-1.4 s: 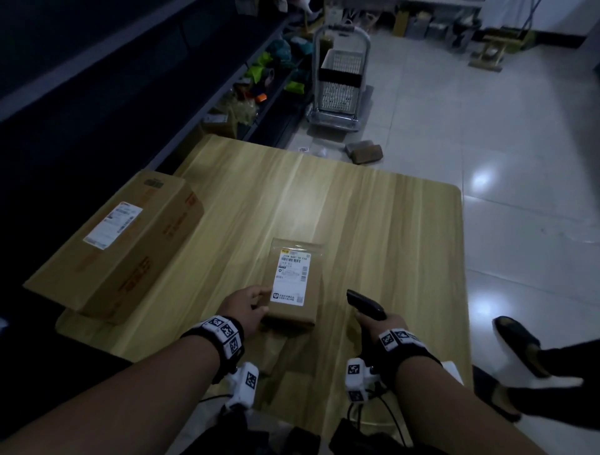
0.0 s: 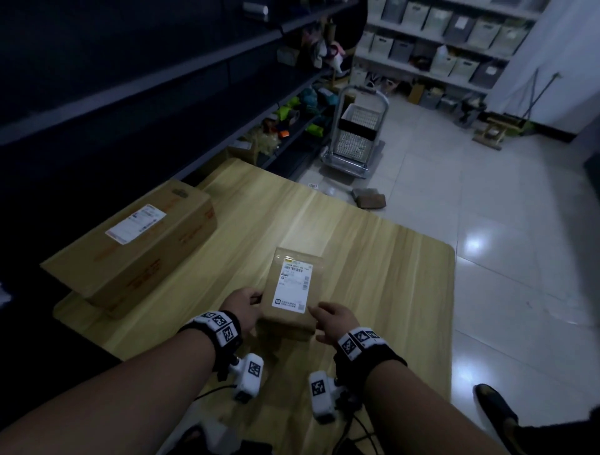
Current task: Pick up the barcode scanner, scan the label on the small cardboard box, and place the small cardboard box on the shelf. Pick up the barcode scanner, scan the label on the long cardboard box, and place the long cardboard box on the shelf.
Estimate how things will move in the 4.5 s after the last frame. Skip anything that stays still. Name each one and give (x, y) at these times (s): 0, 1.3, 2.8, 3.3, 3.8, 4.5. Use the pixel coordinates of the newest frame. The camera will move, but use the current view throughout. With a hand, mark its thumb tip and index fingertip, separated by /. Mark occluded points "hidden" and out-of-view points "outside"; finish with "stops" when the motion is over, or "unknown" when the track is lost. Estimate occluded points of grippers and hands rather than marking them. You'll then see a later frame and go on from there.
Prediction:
small wide cardboard box: (291, 293) outside outside outside hidden hidden
left hand: (265, 312)/(267, 296) outside unknown
right hand: (307, 307)/(315, 305) (12, 220)/(25, 215) outside outside outside (134, 236)/(140, 234)

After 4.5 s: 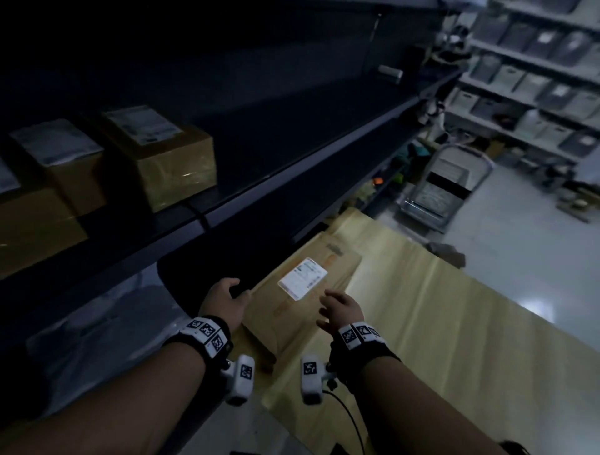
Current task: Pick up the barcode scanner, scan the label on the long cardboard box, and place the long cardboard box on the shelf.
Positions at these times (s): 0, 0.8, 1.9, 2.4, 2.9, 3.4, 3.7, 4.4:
black barcode scanner: hidden outside hidden outside outside (577, 439) outside (533, 357)
long cardboard box: (300, 293) (341, 303) (421, 342) (417, 341) (415, 341) (410, 340) (410, 339) (416, 343)
left hand: (250, 289)/(239, 281) (308, 332)/(302, 310) (410, 375)/(392, 348) (408, 376)/(393, 352) (403, 375)/(391, 352) (399, 375)/(385, 349) (400, 375)/(384, 345) (400, 372)/(383, 344)
right hand: (320, 299)/(321, 295) (378, 333)/(377, 324) (491, 394)/(487, 386) outside outside (532, 437)/(527, 434) (539, 388)/(540, 394) (495, 363)/(496, 362)

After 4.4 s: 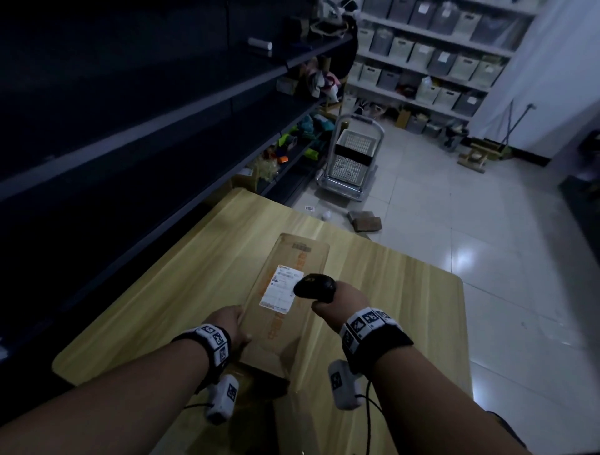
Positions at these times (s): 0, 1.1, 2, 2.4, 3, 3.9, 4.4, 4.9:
black barcode scanner: (317, 290) (321, 285) (363, 348) (365, 372) (366, 374) hidden hidden hidden
long cardboard box: (283, 305) (296, 307) (282, 308) (269, 307) (266, 306) (275, 282) (185, 262) (119, 278)
left hand: (253, 337)/(242, 313) (256, 333)/(241, 306) (254, 337)/(242, 309) (252, 340)/(241, 312) (250, 340)/(240, 310) (239, 319)/(224, 305) (128, 299)/(111, 295) (15, 300)/(0, 305)
right hand: (317, 305)/(321, 304) (316, 300)/(318, 307) (355, 355)/(359, 360) (352, 375)/(361, 389) (363, 379)/(379, 377) (281, 321)/(291, 309) (187, 278)/(197, 264) (89, 262)/(99, 253)

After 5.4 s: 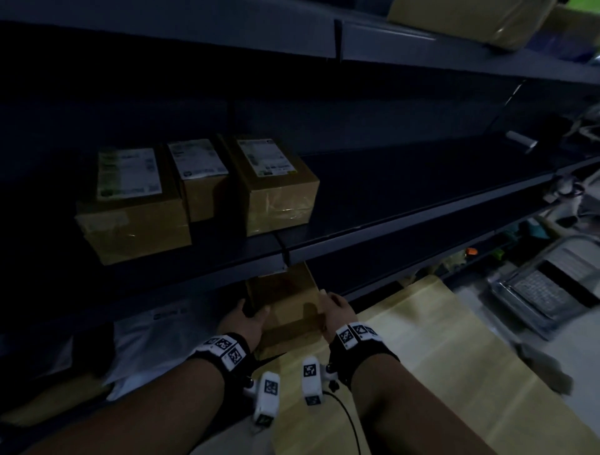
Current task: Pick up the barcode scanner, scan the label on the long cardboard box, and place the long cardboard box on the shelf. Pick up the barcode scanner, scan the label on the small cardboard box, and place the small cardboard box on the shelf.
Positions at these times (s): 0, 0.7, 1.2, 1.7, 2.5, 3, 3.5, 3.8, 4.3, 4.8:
long cardboard box: (284, 308) (288, 304) (267, 296) stops
left hand: (266, 304)/(240, 298) (293, 295)/(274, 282) (414, 394)/(397, 378) outside outside outside outside outside outside outside
right hand: (318, 292)/(322, 298) (367, 312)/(365, 320) (515, 450)/(498, 453) outside outside outside outside outside outside outside

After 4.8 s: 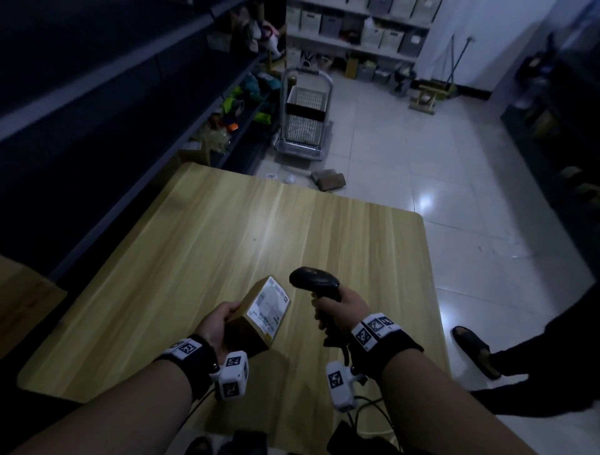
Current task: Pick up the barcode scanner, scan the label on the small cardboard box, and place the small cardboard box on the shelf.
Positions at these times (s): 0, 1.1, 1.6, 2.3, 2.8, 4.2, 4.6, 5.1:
black barcode scanner: (319, 287) (284, 291) (287, 288) (288, 294) (293, 295) (355, 341) (350, 339) hidden
small narrow cardboard box: (260, 314) (222, 300) (219, 299) (224, 302) (221, 306) (260, 344) (258, 332) (163, 294)
left hand: (246, 303)/(265, 318) (214, 290)/(230, 304) (210, 288)/(228, 302) (214, 295)/(227, 307) (209, 293)/(225, 310) (246, 332)/(255, 346) (243, 320)/(255, 335) (146, 287)/(175, 293)
right hand: (314, 303)/(315, 298) (278, 310)/(287, 312) (283, 307)/(290, 309) (285, 314)/(291, 314) (290, 311)/(291, 305) (348, 354)/(350, 358) (350, 324)/(361, 334) (206, 274)/(213, 280)

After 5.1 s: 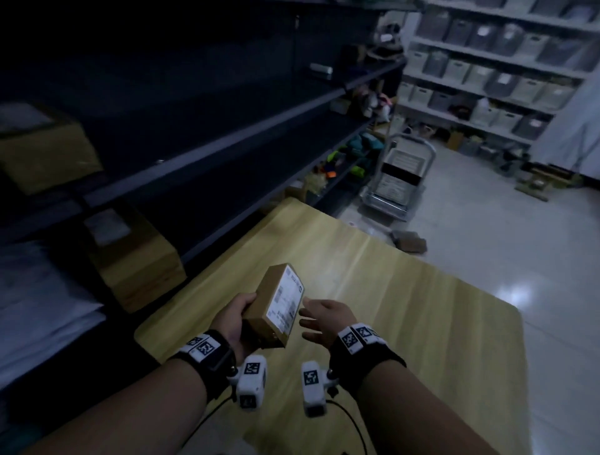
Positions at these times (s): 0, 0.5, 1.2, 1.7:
small narrow cardboard box: (275, 305) (169, 268) (115, 244) (116, 241)
left hand: (258, 294)/(274, 307) (139, 276)/(141, 261) (83, 240)/(90, 252) (87, 236)/(82, 244)
right hand: (303, 299)/(304, 306) (189, 264)/(196, 258) (146, 234)/(142, 226) (149, 234)/(145, 229)

